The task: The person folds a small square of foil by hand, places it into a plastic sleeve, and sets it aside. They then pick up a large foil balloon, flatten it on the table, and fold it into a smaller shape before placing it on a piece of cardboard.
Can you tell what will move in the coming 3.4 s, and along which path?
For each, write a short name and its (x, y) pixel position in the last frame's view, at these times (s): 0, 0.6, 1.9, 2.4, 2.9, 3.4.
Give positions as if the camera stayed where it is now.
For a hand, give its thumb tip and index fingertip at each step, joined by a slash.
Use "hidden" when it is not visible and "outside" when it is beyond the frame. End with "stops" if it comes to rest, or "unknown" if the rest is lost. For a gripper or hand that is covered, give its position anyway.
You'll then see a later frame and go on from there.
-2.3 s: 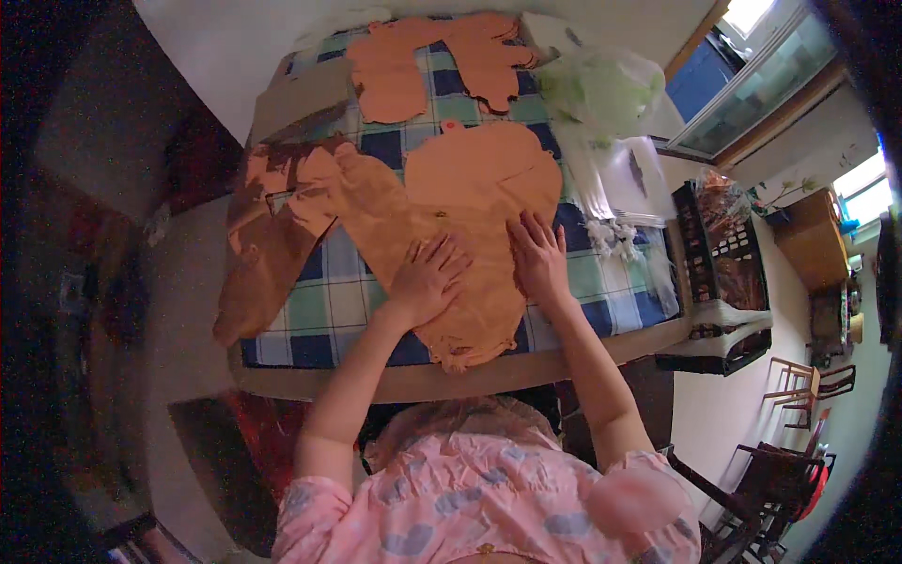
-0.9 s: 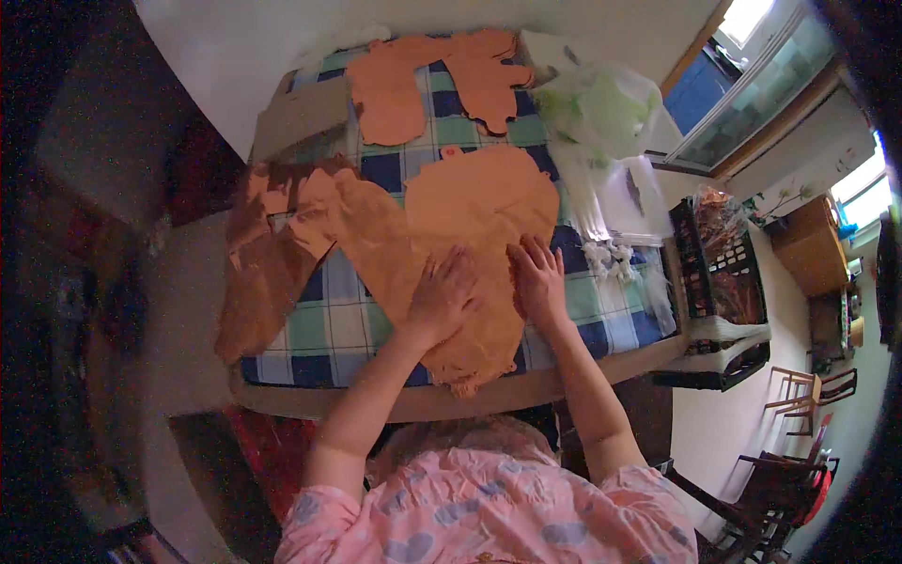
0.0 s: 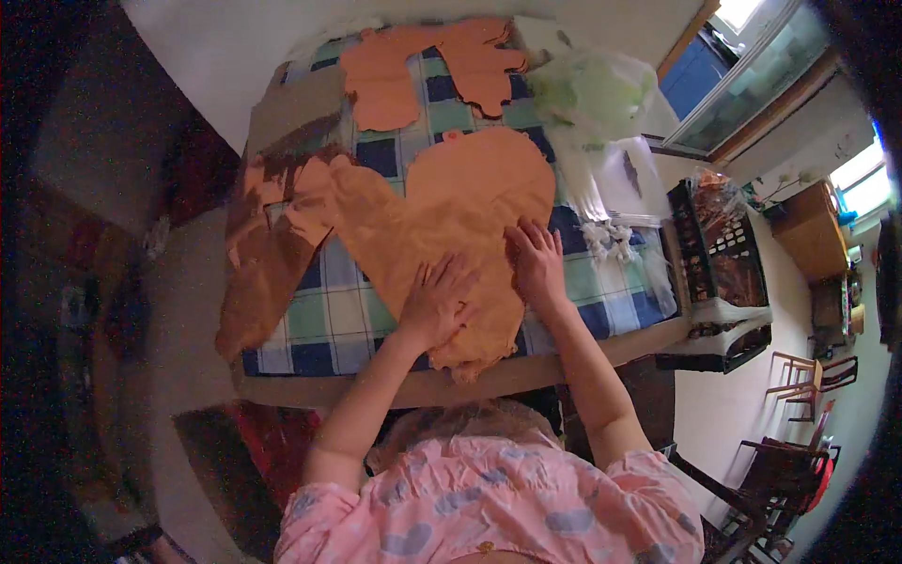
right hand: (516, 252)/(513, 233) (516, 251)/(515, 232) (521, 275)/(517, 246) (504, 264)/(494, 233) (503, 250)/(502, 220) (511, 253)/(513, 229)

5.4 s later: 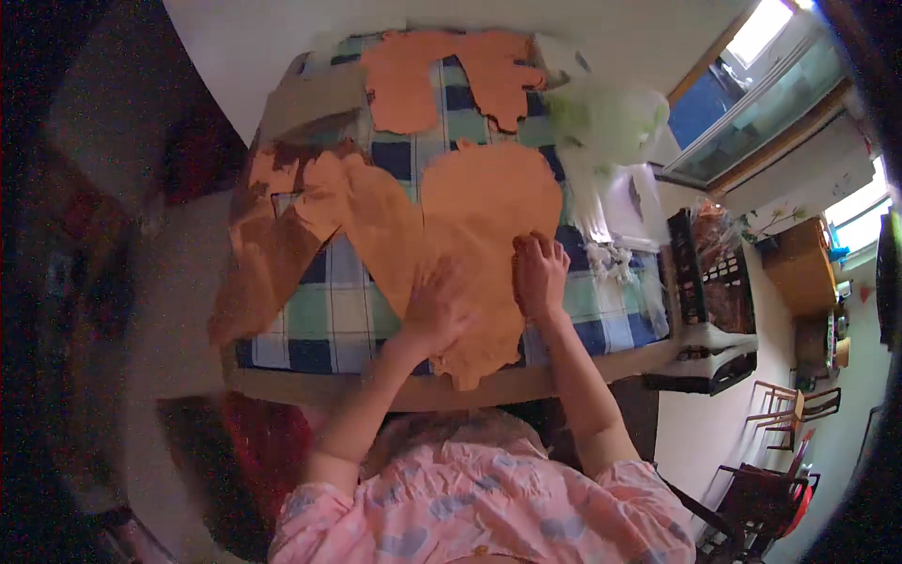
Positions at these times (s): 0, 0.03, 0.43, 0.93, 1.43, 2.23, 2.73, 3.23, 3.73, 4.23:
left hand: (471, 310)/(472, 281) (475, 309)/(476, 276) (491, 329)/(503, 291) (491, 329)/(498, 289) (495, 329)/(506, 290) (486, 299)/(489, 266) (486, 295)/(488, 261) (494, 297)/(496, 267) stops
right hand: (521, 254)/(524, 242) (521, 254)/(523, 241) (521, 256)/(523, 242) (538, 239)/(546, 227) (521, 276)/(517, 248) (504, 267)/(499, 236) (542, 175)/(561, 164) (521, 209)/(522, 188) (485, 210)/(494, 174) (504, 202)/(504, 189)

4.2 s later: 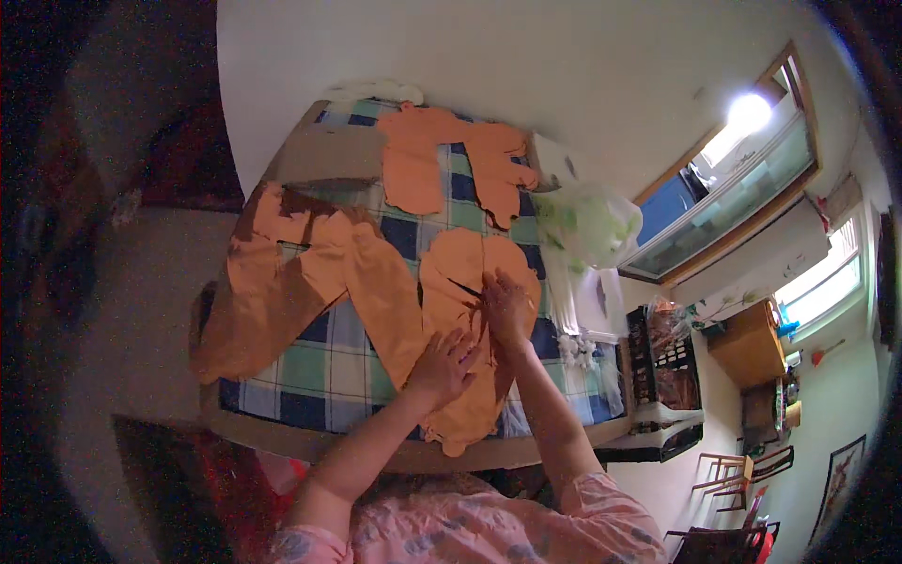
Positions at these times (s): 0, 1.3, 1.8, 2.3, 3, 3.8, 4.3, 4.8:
right hand: (487, 291)/(488, 279) (510, 255)/(523, 263) (494, 271)/(496, 261) (478, 287)/(475, 292) (479, 277)/(475, 278) (477, 307)/(473, 311) (480, 301)/(477, 310) (468, 317)/(467, 305)

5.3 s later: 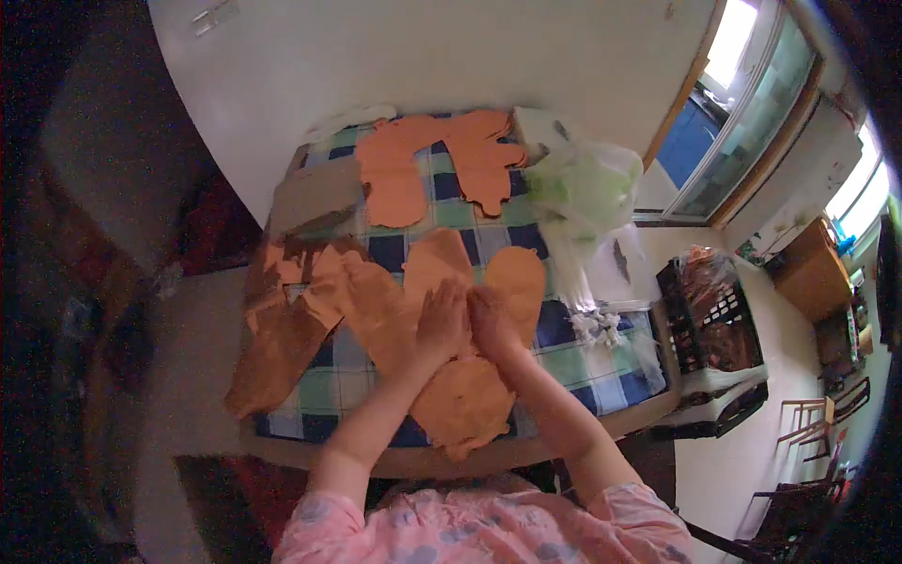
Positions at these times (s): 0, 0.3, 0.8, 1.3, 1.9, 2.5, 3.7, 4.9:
left hand: (461, 311)/(459, 284) (467, 323)/(461, 295) (468, 323)/(464, 297) (469, 322)/(462, 291) (463, 316)/(427, 286) (431, 297)/(419, 271) (466, 343)/(463, 319) (466, 339)/(464, 320)
right hand: (472, 315)/(468, 297) (500, 308)/(502, 296) (521, 310)/(537, 299) (509, 304)/(507, 280) (476, 326)/(471, 301) (476, 335)/(472, 309) (533, 441)/(517, 436) (464, 311)/(457, 289)

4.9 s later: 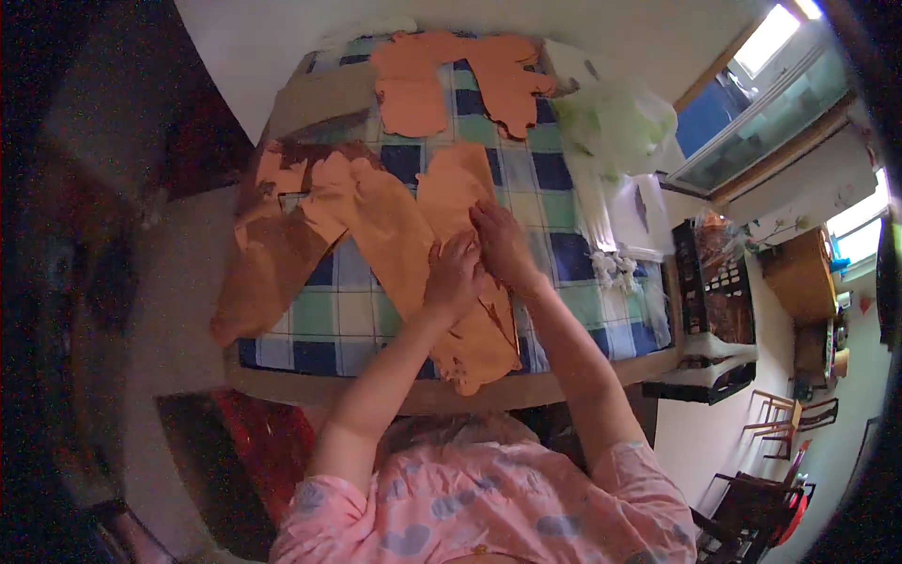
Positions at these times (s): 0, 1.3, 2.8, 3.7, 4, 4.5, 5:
left hand: (479, 264)/(478, 244) (432, 258)/(430, 231) (421, 332)/(422, 308) (431, 328)/(427, 282) (433, 354)/(430, 306) (459, 243)/(458, 219) (454, 246)/(454, 217)
right hand: (480, 234)/(474, 210) (478, 235)/(472, 218) (472, 224)/(470, 203) (465, 227)/(463, 202) (466, 228)/(465, 202) (471, 237)/(468, 207) (502, 344)/(497, 313)

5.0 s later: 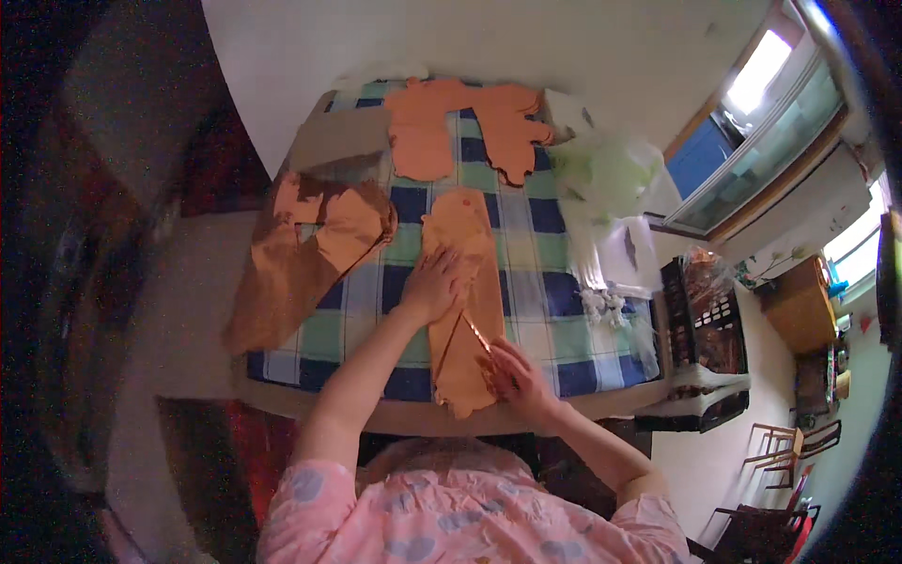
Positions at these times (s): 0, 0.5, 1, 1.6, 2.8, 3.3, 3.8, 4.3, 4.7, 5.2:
large rose-gold foil balloon: (464, 299) (459, 302) (459, 302) (459, 302) (459, 302) (459, 302) (459, 302) (459, 302) (467, 299) (468, 326)
rectangular cardboard sheet: (340, 140) (340, 140) (336, 144) (334, 143) (450, 293) (465, 312) (457, 311) (463, 315) (469, 318) (464, 333)
left hand: (451, 284)/(452, 257) (407, 225)/(407, 193) (347, 180)/(354, 163) (350, 188)/(355, 165) (475, 351)/(489, 332) (445, 345)/(443, 321) (446, 340)/(446, 315) (452, 344)/(450, 318) (454, 348)/(457, 320) (448, 349)/(449, 326)
right hand: (494, 375)/(489, 345) (502, 271)/(503, 248) (502, 277)/(504, 253) (500, 276)/(501, 254) (511, 273)/(517, 249) (515, 299)/(524, 270) (500, 306)/(499, 284) (494, 303)/(496, 280) (484, 239)/(495, 240) (514, 290)/(510, 284)

